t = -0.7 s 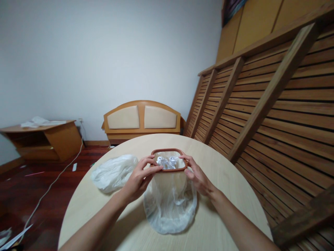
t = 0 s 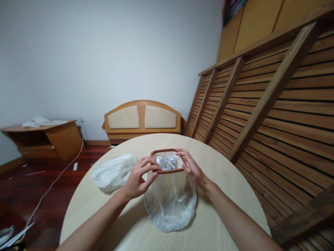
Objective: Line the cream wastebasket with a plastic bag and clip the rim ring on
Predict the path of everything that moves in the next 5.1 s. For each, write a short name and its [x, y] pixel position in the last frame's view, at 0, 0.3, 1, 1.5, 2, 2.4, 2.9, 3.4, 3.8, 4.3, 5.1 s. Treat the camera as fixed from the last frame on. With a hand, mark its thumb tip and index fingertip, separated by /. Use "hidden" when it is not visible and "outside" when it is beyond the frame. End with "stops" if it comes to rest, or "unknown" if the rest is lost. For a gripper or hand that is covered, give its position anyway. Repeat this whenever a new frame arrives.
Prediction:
cream wastebasket: [168, 181] [168, 181] [162, 159] [134, 140] [131, 145] [127, 143] stops
brown rim ring: [168, 160] [168, 162] [154, 139] [127, 129] [125, 134] stops
white plastic bag with crumpled paper: [170, 197] [170, 197] [166, 167] [140, 142] [138, 145] [133, 146] stops
left hand: [156, 173]/[162, 171] [157, 169]/[159, 174] [149, 144]/[148, 144] [133, 133]/[131, 134] [137, 146]/[132, 138] [132, 161]/[129, 154] [168, 171]/[167, 164] [167, 176]/[169, 169] unknown

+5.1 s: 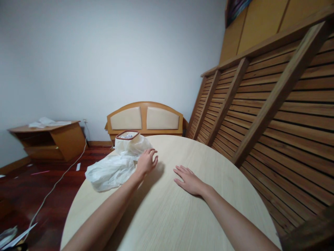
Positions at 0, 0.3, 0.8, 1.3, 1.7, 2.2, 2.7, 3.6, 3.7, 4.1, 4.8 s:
cream wastebasket: [129, 144] [133, 146] [138, 147] [163, 155] [175, 172] [176, 178] stops
brown rim ring: [127, 135] [128, 136] [134, 136] [161, 141] [176, 154] [176, 156] stops
white plastic bag with crumpled paper: [135, 146] [140, 148] [143, 148] [168, 161] [179, 186] [179, 194] [178, 197] [174, 199] [174, 199] [175, 201] [174, 198]
left hand: [157, 157]/[158, 153] [137, 142]/[135, 137] [136, 140]/[138, 138] [159, 149]/[161, 146] [167, 164]/[168, 163] [178, 168]/[183, 167] [180, 171]/[182, 172] [180, 170]/[179, 172] [180, 169]/[178, 172] [181, 168]/[180, 172] [181, 168]/[181, 171]
right hand: [174, 180]/[173, 170] [174, 180]/[174, 170] [174, 180]/[173, 170] [181, 167]/[180, 169] [191, 159]/[191, 153] [182, 170]/[182, 156] [180, 171]/[185, 150] [180, 172]/[181, 170] [180, 172]/[181, 170] [180, 170]/[186, 150] [179, 170]/[186, 150]

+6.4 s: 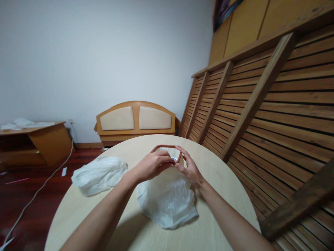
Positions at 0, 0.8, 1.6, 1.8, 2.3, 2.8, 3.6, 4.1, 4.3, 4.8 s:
cream wastebasket: [165, 176] [165, 175] [165, 175] [165, 175] [165, 175] [166, 175] [166, 174] [163, 169] [165, 168] [171, 165]
brown rim ring: [166, 155] [166, 156] [165, 153] [165, 151] [178, 143] [199, 153] [199, 156] stops
white plastic bag with crumpled paper: [167, 197] [167, 195] [167, 195] [167, 195] [167, 195] [167, 195] [167, 190] [166, 183] [167, 182] [173, 175]
left hand: [173, 165]/[176, 166] [156, 166]/[157, 144] [157, 161]/[157, 140] [159, 161]/[158, 137] [163, 160]/[161, 138] [168, 170]/[170, 170] [169, 165]/[170, 166] [168, 159]/[171, 160] [169, 159]/[172, 158] [155, 163]/[151, 162]
right hand: [175, 163]/[176, 148] [175, 164]/[176, 155] [176, 166]/[175, 153] [177, 166]/[176, 159] [186, 155]/[186, 154] [195, 155]/[197, 156] [196, 159]/[197, 159] [177, 161]/[174, 156] [175, 161]/[173, 157] [179, 157]/[178, 153]

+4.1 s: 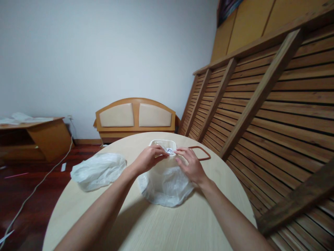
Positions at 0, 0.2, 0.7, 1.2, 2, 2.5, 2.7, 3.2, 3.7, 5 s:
cream wastebasket: [163, 165] [164, 164] [171, 162] [170, 161] [169, 161] [163, 163] [163, 163] [163, 163] stops
white plastic bag with crumpled paper: [165, 180] [166, 179] [172, 172] [172, 172] [170, 167] [168, 170] [167, 170] [175, 165] [174, 164] [174, 162]
left hand: [167, 156]/[170, 157] [168, 156]/[171, 155] [155, 160]/[150, 158] [153, 164]/[150, 156] [153, 141]/[151, 136] [157, 145]/[155, 145] [158, 146]/[157, 146] [163, 156]/[162, 152] [161, 150]/[161, 153] [167, 157]/[166, 159]
right hand: [177, 158]/[174, 153] [175, 158]/[173, 154] [179, 154]/[178, 151] [181, 153]/[179, 149] [179, 155]/[175, 152] [172, 166]/[172, 159] [170, 170]/[172, 165] [187, 149]/[186, 149] [186, 151]/[182, 145] [179, 155]/[175, 154]

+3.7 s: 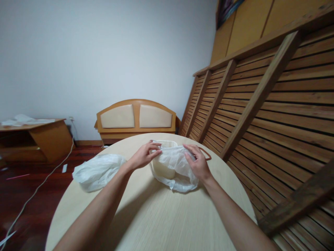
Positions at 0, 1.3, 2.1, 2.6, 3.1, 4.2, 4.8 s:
cream wastebasket: [165, 164] [167, 163] [169, 165] [169, 165] [172, 165] [172, 166] [164, 153]
white plastic bag with crumpled paper: [175, 165] [175, 163] [178, 161] [177, 161] [178, 158] [182, 161] [175, 151]
left hand: [162, 151]/[162, 154] [169, 158]/[167, 160] [170, 159]/[171, 156] [171, 159]/[173, 160] [173, 163]/[174, 160] [169, 157]/[170, 158] [157, 144]/[159, 145]
right hand: [186, 152]/[182, 146] [180, 156]/[176, 155] [185, 156]/[180, 150] [178, 160]/[174, 158] [183, 154]/[179, 152] [191, 151]/[185, 148] [180, 174]/[180, 159]

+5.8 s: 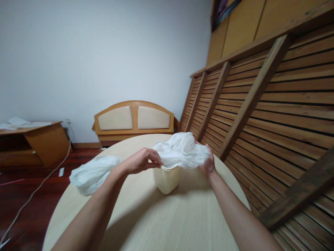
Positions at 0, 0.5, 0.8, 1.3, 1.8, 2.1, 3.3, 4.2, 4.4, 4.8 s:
cream wastebasket: [167, 175] [164, 169] [163, 168] [163, 168] [163, 168] [163, 168] [164, 168] [165, 165] [163, 161] [158, 155]
white plastic bag with crumpled paper: [182, 151] [172, 149] [166, 147] [165, 147] [172, 148] [169, 147] [175, 148] [181, 152] [181, 149] [186, 145]
left hand: [163, 167]/[164, 167] [163, 161]/[160, 159] [155, 145]/[154, 139] [154, 141]/[155, 138] [172, 163]/[179, 160] [175, 169]/[184, 164] [166, 159]/[168, 163] [173, 162]/[160, 152] [171, 162]/[160, 147] [165, 162]/[158, 143]
right hand: [207, 144]/[193, 143] [181, 154]/[181, 146] [180, 159]/[173, 155] [178, 159]/[172, 155] [171, 166]/[178, 144] [176, 160]/[174, 156] [176, 160]/[179, 142] [189, 151]/[188, 144] [195, 149]/[195, 142] [204, 145]/[206, 141]

